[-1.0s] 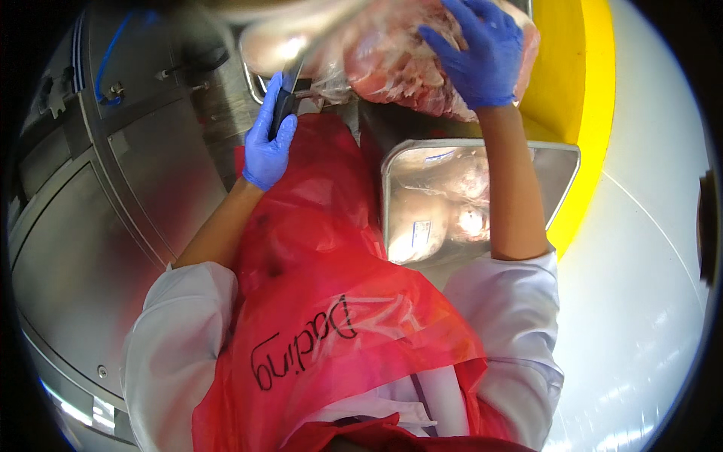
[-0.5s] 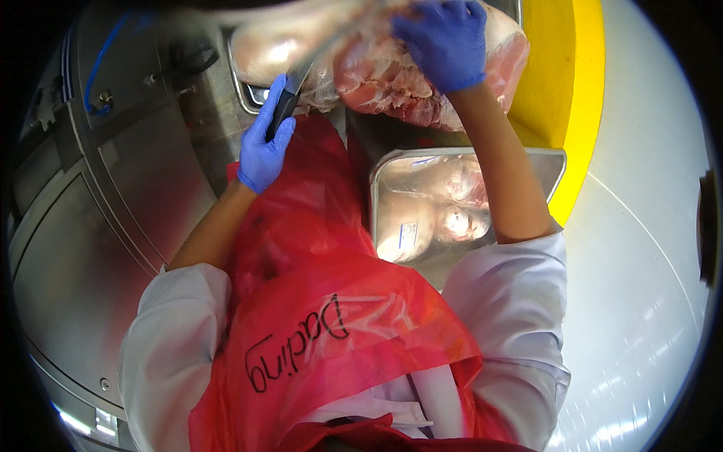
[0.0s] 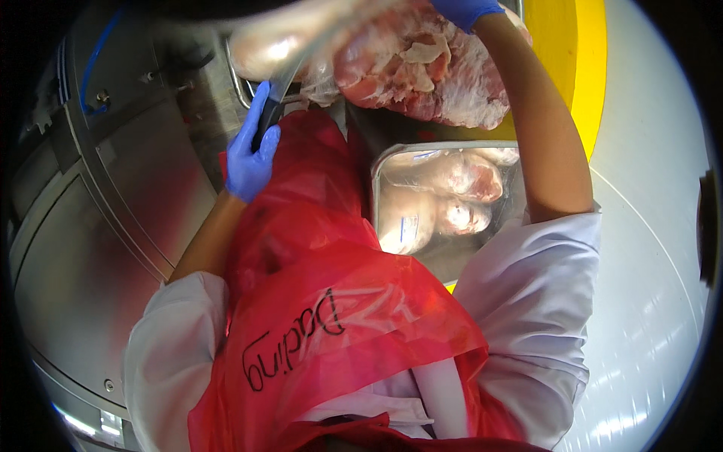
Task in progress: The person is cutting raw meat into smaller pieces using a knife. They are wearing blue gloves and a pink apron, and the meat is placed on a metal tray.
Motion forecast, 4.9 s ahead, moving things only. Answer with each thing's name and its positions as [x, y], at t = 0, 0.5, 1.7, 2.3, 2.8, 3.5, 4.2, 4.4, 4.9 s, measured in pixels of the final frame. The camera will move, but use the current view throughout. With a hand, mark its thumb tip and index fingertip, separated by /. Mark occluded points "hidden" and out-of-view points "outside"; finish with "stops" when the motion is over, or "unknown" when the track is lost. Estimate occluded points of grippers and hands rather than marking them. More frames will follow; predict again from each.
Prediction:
large knife with black handle: [289, 71] [325, 70] outside outside outside [389, 6] [319, 85] [332, 71] [353, 66]
left hand: [276, 127]/[260, 87] [270, 126]/[283, 75] outside unknown
right hand: outside [525, 46]/[528, 43] [483, 70]/[492, 67] [493, 67]/[500, 70] [509, 65]/[508, 66] [509, 60]/[501, 67] [491, 58]/[496, 64] [485, 59]/[494, 64] [494, 61]/[501, 60]

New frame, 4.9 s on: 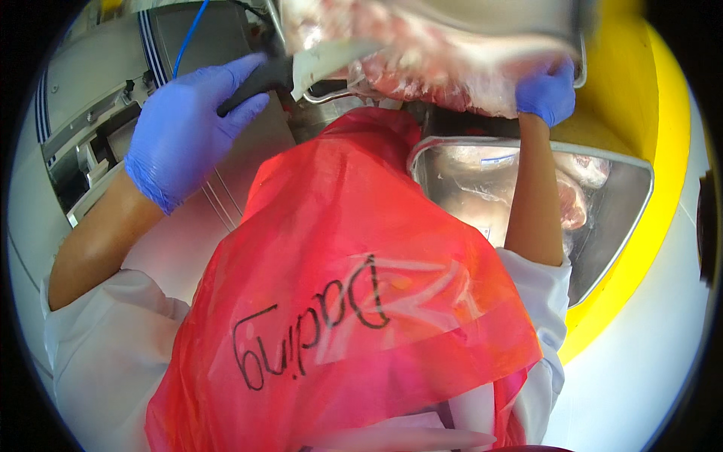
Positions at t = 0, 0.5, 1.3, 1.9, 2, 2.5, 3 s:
large knife with black handle: [311, 66] [325, 76] [309, 56] [336, 62] [343, 58] [331, 32] [296, 47]
left hand: [253, 100]/[261, 53] [285, 110]/[286, 74] [258, 74]/[260, 44] [294, 84]/[284, 63] [304, 74]/[293, 52] [282, 37]/[286, 13] [231, 67]/[224, 34]

